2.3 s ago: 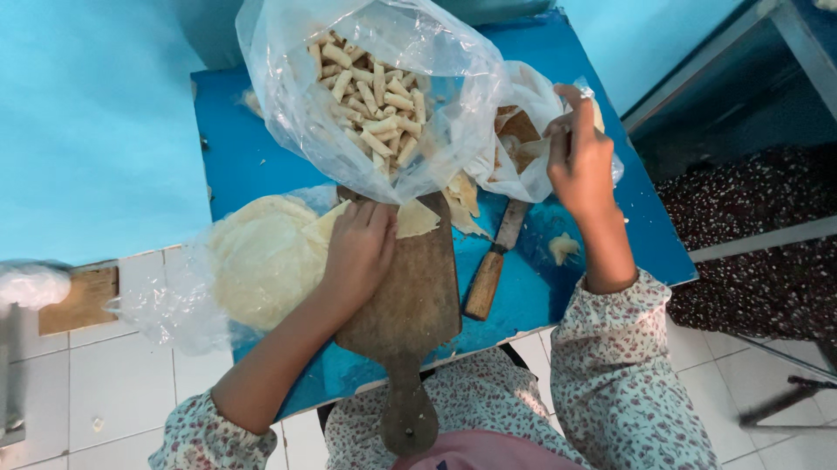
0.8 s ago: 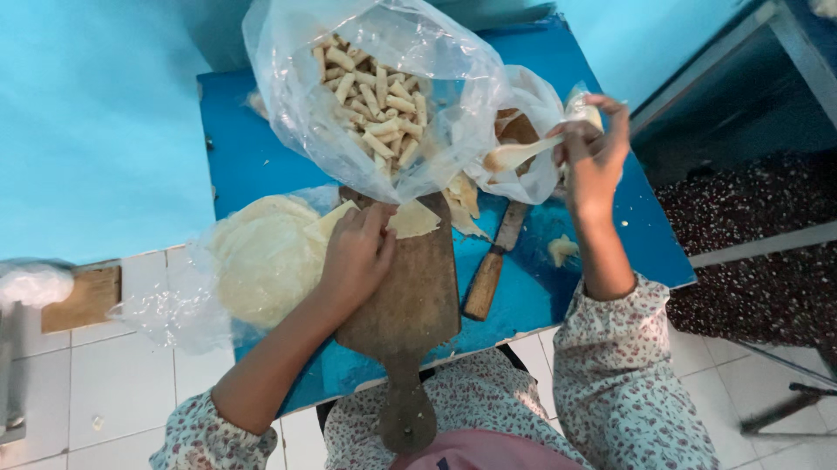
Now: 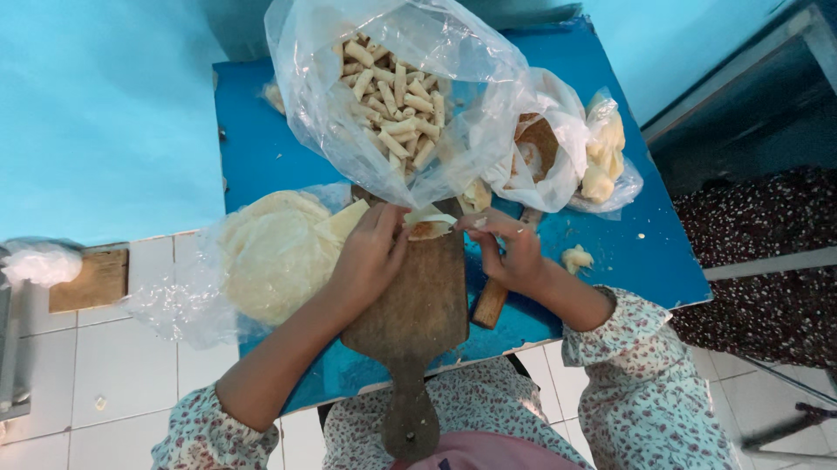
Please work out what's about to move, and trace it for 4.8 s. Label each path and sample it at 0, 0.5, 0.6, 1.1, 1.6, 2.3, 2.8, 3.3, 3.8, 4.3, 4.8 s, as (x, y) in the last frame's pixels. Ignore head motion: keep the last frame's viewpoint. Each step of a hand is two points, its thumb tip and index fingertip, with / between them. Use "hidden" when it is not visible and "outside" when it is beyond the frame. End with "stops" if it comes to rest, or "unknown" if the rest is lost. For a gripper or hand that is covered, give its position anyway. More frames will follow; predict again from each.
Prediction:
white plastic spoon: (442, 221) (569, 156) (559, 166) stops
left hand: (405, 232)/(405, 212) (414, 245)/(419, 228) (416, 247)/(420, 232) (416, 252)/(418, 239) (414, 253)/(413, 240) (412, 253)/(418, 234) (418, 258)/(425, 237) (423, 239)/(428, 226) (420, 234)/(424, 224) (417, 231)/(422, 218) (409, 225)/(424, 203)
right hand: (478, 230)/(481, 222) (582, 156)/(621, 128) (533, 171)/(567, 139) (447, 232)/(461, 203) (436, 230)/(457, 203) (433, 246)/(440, 212) (435, 233)/(447, 191) (439, 230)/(450, 183) (442, 234)/(449, 192) (439, 224)/(445, 202) (437, 213)/(451, 179)

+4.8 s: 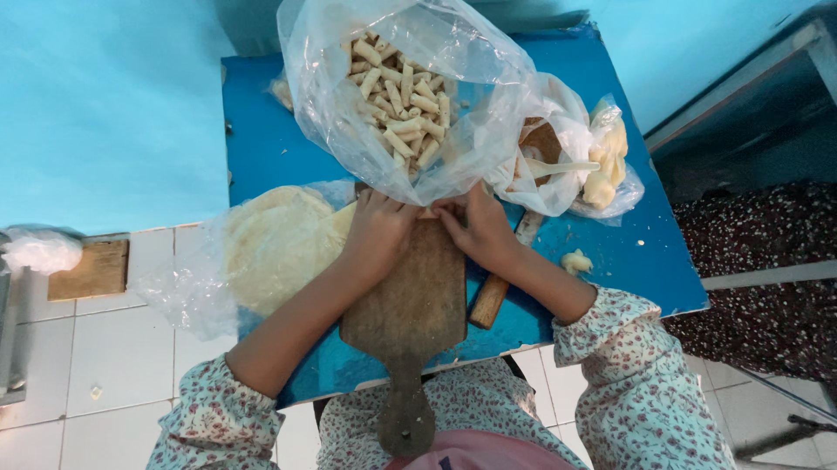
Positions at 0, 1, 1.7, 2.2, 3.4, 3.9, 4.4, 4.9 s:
pastry wrapper with brown filling: (426, 213) hidden (470, 233) hidden hidden hidden hidden hidden
triangular pastry wrapper: hidden hidden hidden hidden hidden hidden (427, 249) (417, 234)
triangular pastry wrapper: (343, 219) (343, 219) (343, 219) (366, 209) (412, 245) (429, 275) (411, 299) (411, 299)
left hand: (408, 220)/(423, 199) (400, 225)/(402, 205) (446, 242)/(464, 220) (408, 255)/(401, 247) (394, 232)/(389, 224) (357, 204)/(352, 204) (418, 240)/(415, 235) (397, 221)/(394, 219)
right hand: (436, 209)/(452, 175) (430, 202)/(426, 182) (478, 244)/(486, 213) (473, 238)/(480, 210) (436, 250)/(448, 212) (449, 269)/(444, 226) (442, 241)/(460, 217) (451, 237)/(466, 206)

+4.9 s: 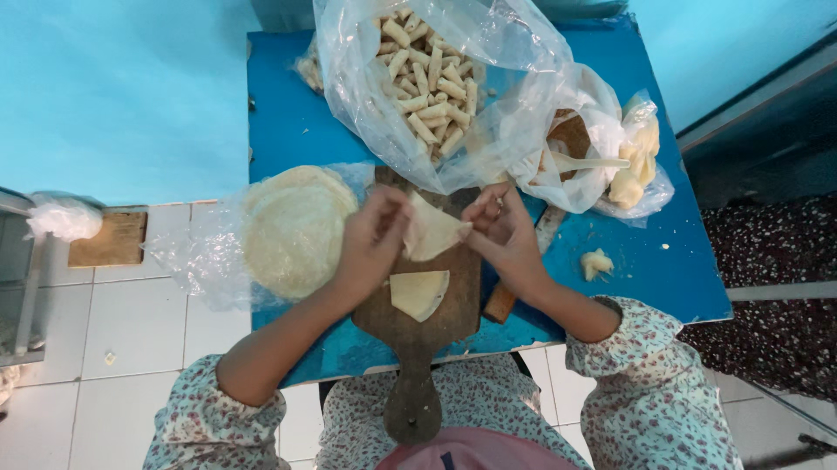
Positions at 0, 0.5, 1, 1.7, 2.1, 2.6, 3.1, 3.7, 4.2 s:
triangular pastry wrapper: hidden hidden (445, 209) (446, 211) (433, 211) (436, 210) (428, 209) (420, 209) (420, 209)
triangular pastry wrapper: (432, 228) (527, 205) (480, 248) (438, 241) (392, 248) stops
triangular pastry wrapper: (420, 294) (420, 294) (420, 294) (420, 294) (420, 294) (420, 294) (420, 294) (412, 296) (450, 261)
left hand: (409, 213)/(406, 211) (394, 188)/(388, 185) (443, 232)/(450, 236) (426, 226)/(425, 206) (413, 228)/(415, 204) (414, 224)/(411, 210) (404, 222)/(406, 210) (388, 212)/(395, 197) (446, 283)/(422, 253)
right hand: (464, 234)/(482, 202) (535, 212)/(552, 176) (489, 244)/(497, 211) (467, 213)/(473, 188) (446, 199)/(450, 181) (452, 206)/(450, 181) (441, 198)/(442, 174) (423, 303)/(416, 273) (452, 257)/(474, 224)

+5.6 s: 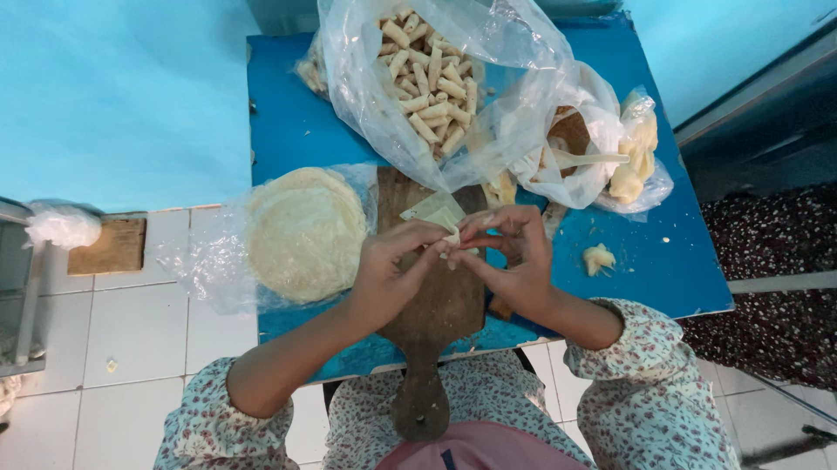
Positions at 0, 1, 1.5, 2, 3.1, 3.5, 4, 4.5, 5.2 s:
triangular pastry wrapper: hidden hidden hidden hidden hidden hidden (465, 241) (489, 224) (476, 236)
triangular pastry wrapper: (449, 244) (465, 251) hidden hidden (461, 248) (461, 245) (451, 242) (407, 216) (356, 220)
left hand: (443, 247)/(447, 237) (442, 262)/(444, 245) (451, 262)/(452, 232) (429, 255)/(434, 229) (462, 260)/(454, 239) (459, 253)/(454, 239) (440, 241)/(438, 233) (380, 206)/(385, 206) (374, 196)/(357, 203)
right hand: (461, 253)/(491, 222) (480, 244)/(473, 223) (465, 260)/(471, 219) (457, 261)/(464, 217) (459, 266)/(487, 228) (469, 257)/(496, 226) (486, 235)/(515, 201) (488, 223)/(501, 192) (484, 245)/(494, 208)

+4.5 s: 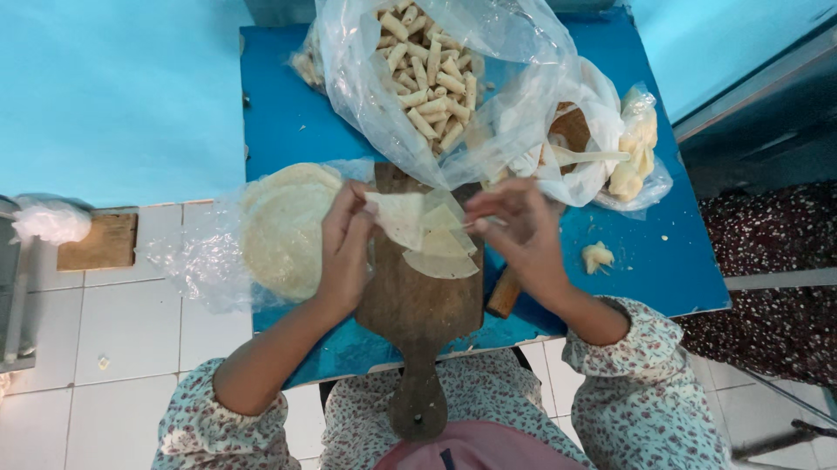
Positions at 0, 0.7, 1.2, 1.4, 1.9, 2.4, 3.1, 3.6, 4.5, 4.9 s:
triangular pastry wrapper: (481, 225) (469, 236) (447, 272) stops
triangular pastry wrapper: (399, 217) (347, 221) (378, 218) (378, 218) (393, 217) (435, 266) (439, 291) (434, 299) stops
left hand: (371, 208)/(376, 208) (365, 198)/(348, 206) (432, 261)/(423, 251) (433, 265)/(426, 248) (383, 219)/(380, 201) (442, 278)/(434, 253) (419, 300)/(438, 258) (429, 284)/(432, 252) (423, 289)/(428, 266) (406, 307)/(420, 260)
right hand: (479, 225)/(492, 194) (475, 247)/(485, 211) (455, 273)/(456, 227) (451, 270)/(452, 226) (455, 259)/(466, 217) (446, 275)/(449, 227) (452, 313)/(460, 277) (617, 309)/(612, 280) (579, 303)/(564, 285) (468, 317)/(435, 294)

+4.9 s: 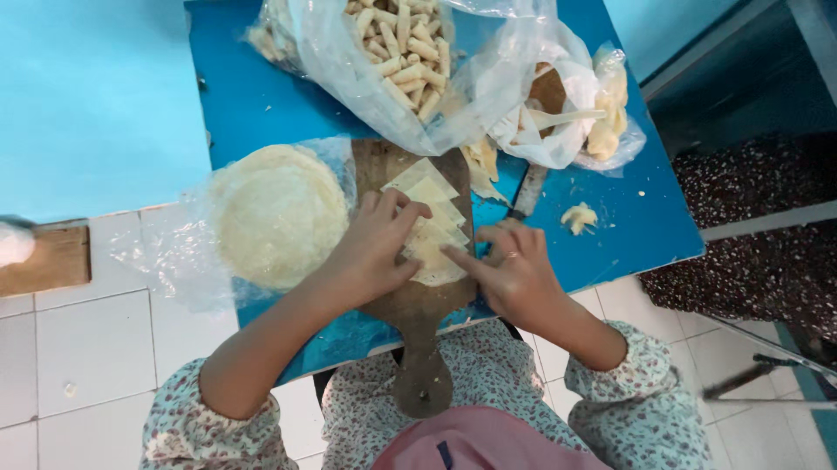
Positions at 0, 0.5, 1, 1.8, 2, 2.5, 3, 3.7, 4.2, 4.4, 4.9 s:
triangular pastry wrapper: (442, 236) (442, 236) (442, 236) (437, 226) (436, 226) (436, 225) (443, 275) (432, 283) stops
triangular pastry wrapper: (438, 264) (438, 264) (438, 264) (438, 264) (438, 264) (438, 264) (438, 264) (427, 245) stops
left hand: (417, 265)/(427, 214) (413, 265)/(418, 213) (411, 266)/(414, 214) (412, 264)/(413, 207) (415, 258)/(412, 209) (424, 227)/(417, 216) (426, 276)/(426, 257) (411, 254)/(405, 245) (414, 248)/(408, 241) stops
right hand: (481, 268)/(447, 247) (479, 244)/(445, 223) (473, 238)/(434, 213) (477, 223)/(431, 199) (469, 226)/(428, 202) (450, 228)/(457, 174) (457, 269)/(465, 220) (437, 254)/(435, 214) (435, 249)/(435, 206) (438, 251)/(438, 207) (439, 236)/(443, 193)

